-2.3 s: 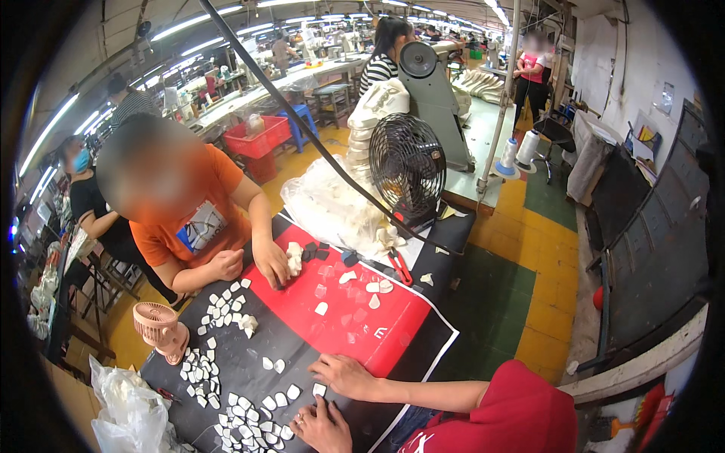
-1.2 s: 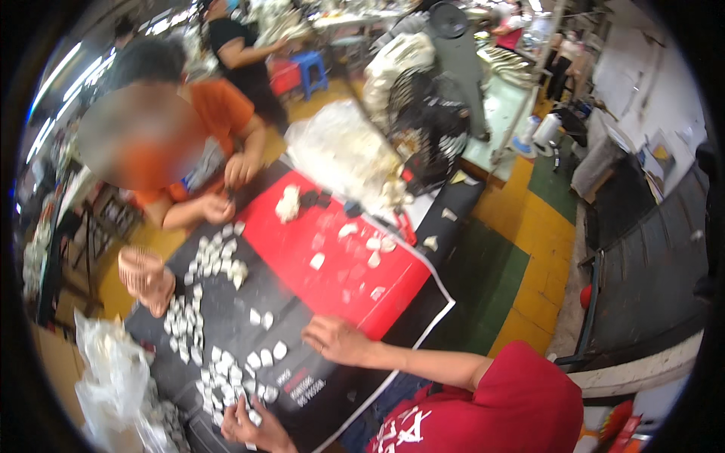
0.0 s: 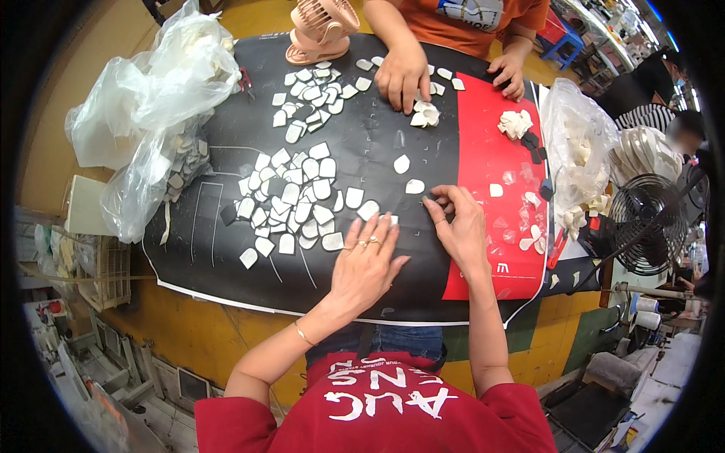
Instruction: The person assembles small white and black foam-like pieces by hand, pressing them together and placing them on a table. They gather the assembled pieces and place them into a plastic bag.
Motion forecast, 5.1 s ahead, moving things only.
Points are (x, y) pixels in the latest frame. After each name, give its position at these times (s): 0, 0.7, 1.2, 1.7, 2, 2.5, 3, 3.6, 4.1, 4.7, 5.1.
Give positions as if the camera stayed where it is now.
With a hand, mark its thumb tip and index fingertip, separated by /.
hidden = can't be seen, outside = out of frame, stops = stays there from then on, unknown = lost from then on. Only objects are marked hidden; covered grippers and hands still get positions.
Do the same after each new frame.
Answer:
black foam tab: hidden hidden hidden (531, 146) (464, 188) (461, 182) stops
black foam tab: hidden hidden hidden hidden hidden (523, 147) (436, 231) (421, 253) (424, 260) (427, 247) (428, 259)
black foam tab: hidden hidden hidden hidden hidden hidden (438, 231) (421, 252) (436, 254) (429, 245) (432, 261)
left hand: (403, 259)/(392, 225) (355, 248)/(349, 224) (358, 247)/(351, 227) (356, 247)/(351, 227) (387, 256)/(389, 230) (434, 250)/(434, 221) (424, 240)/(427, 234) (414, 261)/(410, 258) (419, 273)/(414, 272) (414, 261)/(411, 257) (420, 272)/(420, 267)
right hand: (428, 201)/(436, 193) (523, 150)/(534, 135) (537, 150)/(536, 145) (538, 136)/(536, 136) (485, 163)/(487, 160) (520, 147)/(528, 147) (444, 244)/(448, 225) (427, 269)/(430, 252) (448, 253)/(450, 244) (431, 252)/(456, 228) (438, 259)/(436, 250)

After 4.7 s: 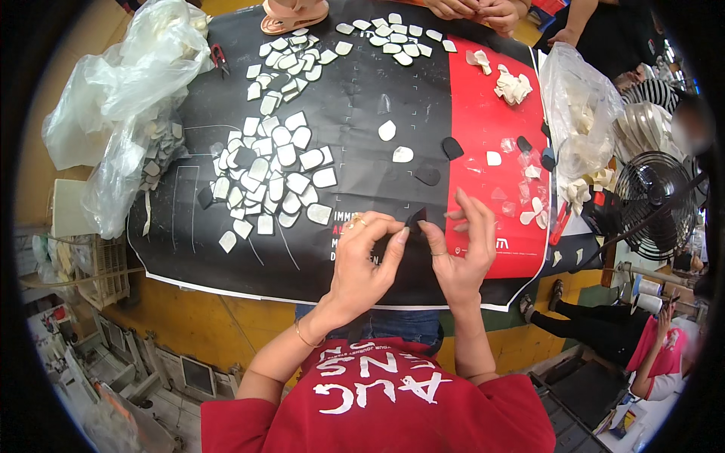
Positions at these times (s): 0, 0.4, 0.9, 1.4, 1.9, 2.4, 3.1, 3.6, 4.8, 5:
thin white rounded piece: (402, 154) (402, 154) (402, 154) (429, 196) (425, 273) (446, 260) (440, 254) (440, 227) stops
black foam tab: (415, 220) (417, 232) (382, 207) stops
black foam tab: (418, 217) (421, 235) (441, 224) stops
left hand: (402, 235)/(399, 231) (409, 248)/(408, 241) (370, 176)/(361, 164) (413, 201)/(409, 194) (412, 277)/(412, 257) (433, 264)/(431, 259) (432, 261)/(432, 251) (416, 257)/(427, 237) (414, 257)/(426, 230) (413, 257)/(425, 231)
right hand: (421, 225)/(448, 198) (428, 233)/(426, 223) (453, 195)/(458, 176) (421, 240)/(441, 204) (421, 274)/(432, 246) (438, 271)/(442, 253) (448, 254)/(447, 242) (445, 224)/(446, 220) (442, 225)/(458, 209) (453, 220)/(467, 205)

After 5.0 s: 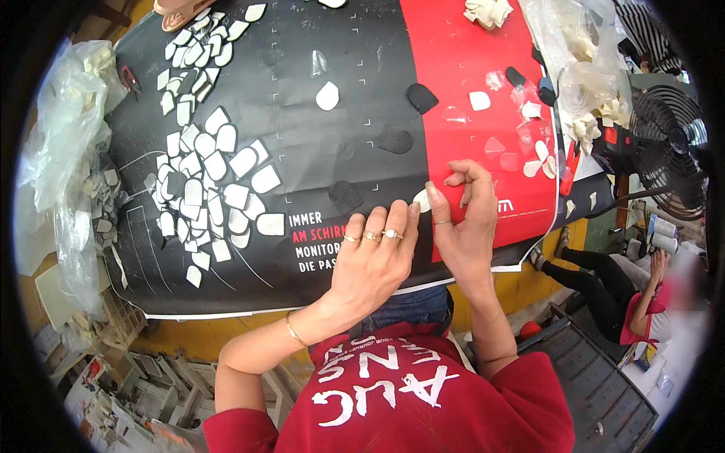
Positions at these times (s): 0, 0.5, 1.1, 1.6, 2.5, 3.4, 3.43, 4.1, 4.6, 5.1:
thin white rounded piece: (423, 200) (364, 241) hidden hidden (274, 157) stops
thin white rounded piece: (327, 96) (327, 96) (324, 92) (330, 87) (385, 246) (396, 214) (396, 211) (365, 206) stops
black foam tab: (394, 142) (394, 139) (395, 169) (406, 170) stops
black foam tab: (423, 202) (364, 247) hidden hidden hidden hidden hidden hidden hidden hidden
left hand: (400, 238)/(408, 206) (360, 256)/(351, 250) (296, 105)/(304, 91) (308, 97)/(312, 84) (386, 264)/(371, 233) (367, 208)/(348, 201) (369, 208)/(349, 201) (361, 239)/(353, 221) stops
right hand: (440, 185)/(455, 164) (395, 156)/(402, 132) (390, 194)/(399, 173) (385, 203)/(394, 181) (398, 244)/(384, 246) (402, 220)/(403, 207) (401, 218)/(403, 204) (373, 204)/(374, 193) stops

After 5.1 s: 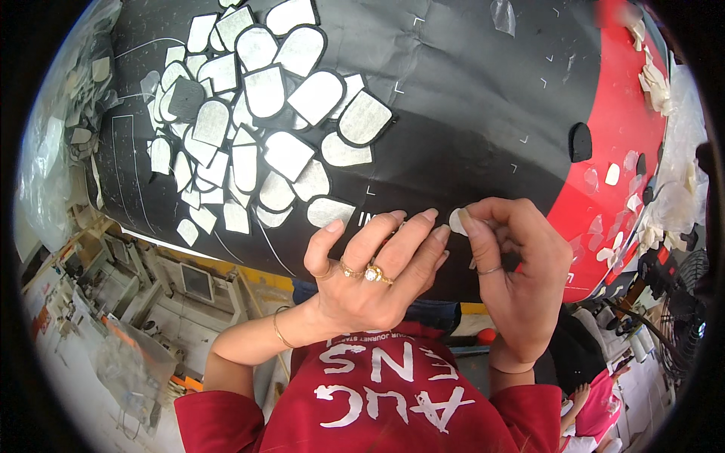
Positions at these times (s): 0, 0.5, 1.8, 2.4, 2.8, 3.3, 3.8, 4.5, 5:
thin white rounded piece: (460, 221) (469, 219) (464, 250) (471, 241) (455, 227) (454, 226) (453, 229) (445, 242) (456, 227)
black foam tab: (455, 215) (465, 212) hidden hidden hidden hidden hidden (458, 231) (456, 227)
left hand: (429, 251)/(431, 232) (430, 248)/(438, 218) (426, 250)/(447, 224) (413, 249)/(439, 231) (416, 247)/(424, 227) (415, 247)/(427, 226) (410, 247)/(435, 223) (413, 252)/(425, 226) (404, 250)/(431, 222)
right hand: (471, 223)/(477, 214) (468, 227)/(520, 167) (474, 248)/(482, 241) (486, 230)/(490, 219) (470, 213)/(475, 203) (470, 214)/(475, 205) (468, 218)/(474, 210) (452, 243)/(476, 234) (465, 220)/(523, 191)

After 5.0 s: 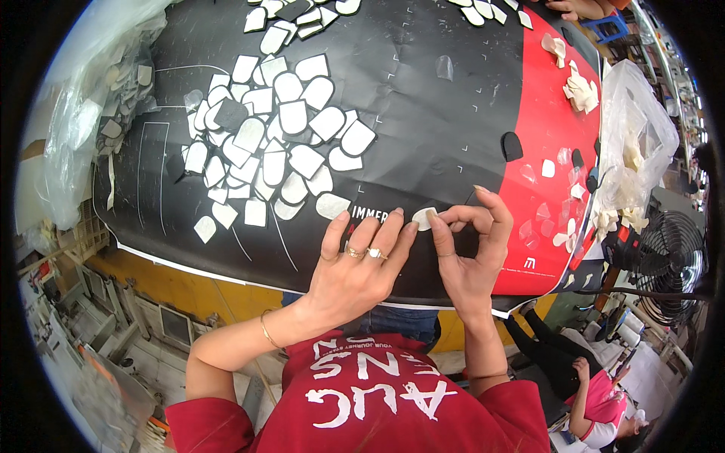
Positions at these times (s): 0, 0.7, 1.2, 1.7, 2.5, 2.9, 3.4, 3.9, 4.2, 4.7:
thin white rounded piece: (425, 219) (423, 213) (379, 167) stops
black foam tab: (512, 146) (512, 146) (503, 140) (433, 208) stops
black foam tab: (425, 219) (423, 213) (379, 167) stops
thin white rounded piece: (548, 168) (548, 168) (548, 168) (545, 167) (485, 284) (473, 278) (574, 229) (513, 191) stops
thin white rounded piece: hidden hidden (563, 244) (563, 244) (563, 244) (563, 244) (563, 244) (563, 244) (564, 239) (513, 269)
left hand: (385, 256)/(405, 226) (379, 245)/(402, 220) (371, 222)/(375, 192) (414, 254)/(425, 229) (457, 285)/(466, 261) (455, 283)/(455, 276) (504, 204)/(523, 173) (476, 249)/(502, 226) (491, 270)/(510, 247) (496, 259)/(502, 245)
right hand: (432, 220)/(472, 188) (439, 196)/(478, 175) (486, 146)/(499, 137) (530, 165)/(541, 156) (500, 294)/(541, 229) (495, 291)/(494, 269) (565, 233)/(565, 228) (554, 223)/(560, 216) (566, 251)/(557, 238) (517, 274)/(505, 259)

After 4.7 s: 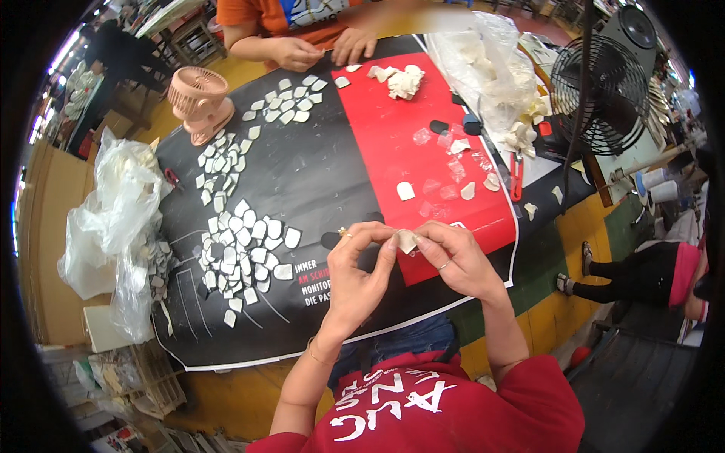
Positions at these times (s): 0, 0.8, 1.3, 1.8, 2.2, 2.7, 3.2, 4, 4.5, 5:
clump of white adhesive pieces: (404, 82) (404, 82) (404, 82) (395, 109) (390, 127) (390, 114) (393, 111) (394, 117) (397, 123) (414, 117)
thin white rounded piece: (406, 240) (405, 191) stops
thin white rounded piece: hidden hidden hidden hidden hidden hidden (376, 131) (379, 137) (382, 139) (335, 128)
left hand: (394, 243)/(391, 231) (349, 252)/(343, 238) (350, 251)/(346, 240) (366, 210)/(357, 188) (397, 141)/(385, 122) (365, 129)/(362, 128) (374, 140)/(369, 134) (376, 145)/(373, 137) (379, 147)/(378, 138) (325, 130)/(333, 132)
right hand: (419, 241)/(412, 239) (404, 155)/(404, 146) (419, 66)/(428, 59) (402, 97)/(408, 99) (400, 109)/(403, 111) (416, 91)/(421, 96) (387, 121)/(384, 140) (390, 130)/(391, 141) (391, 132)/(391, 148) (416, 118)/(420, 129)

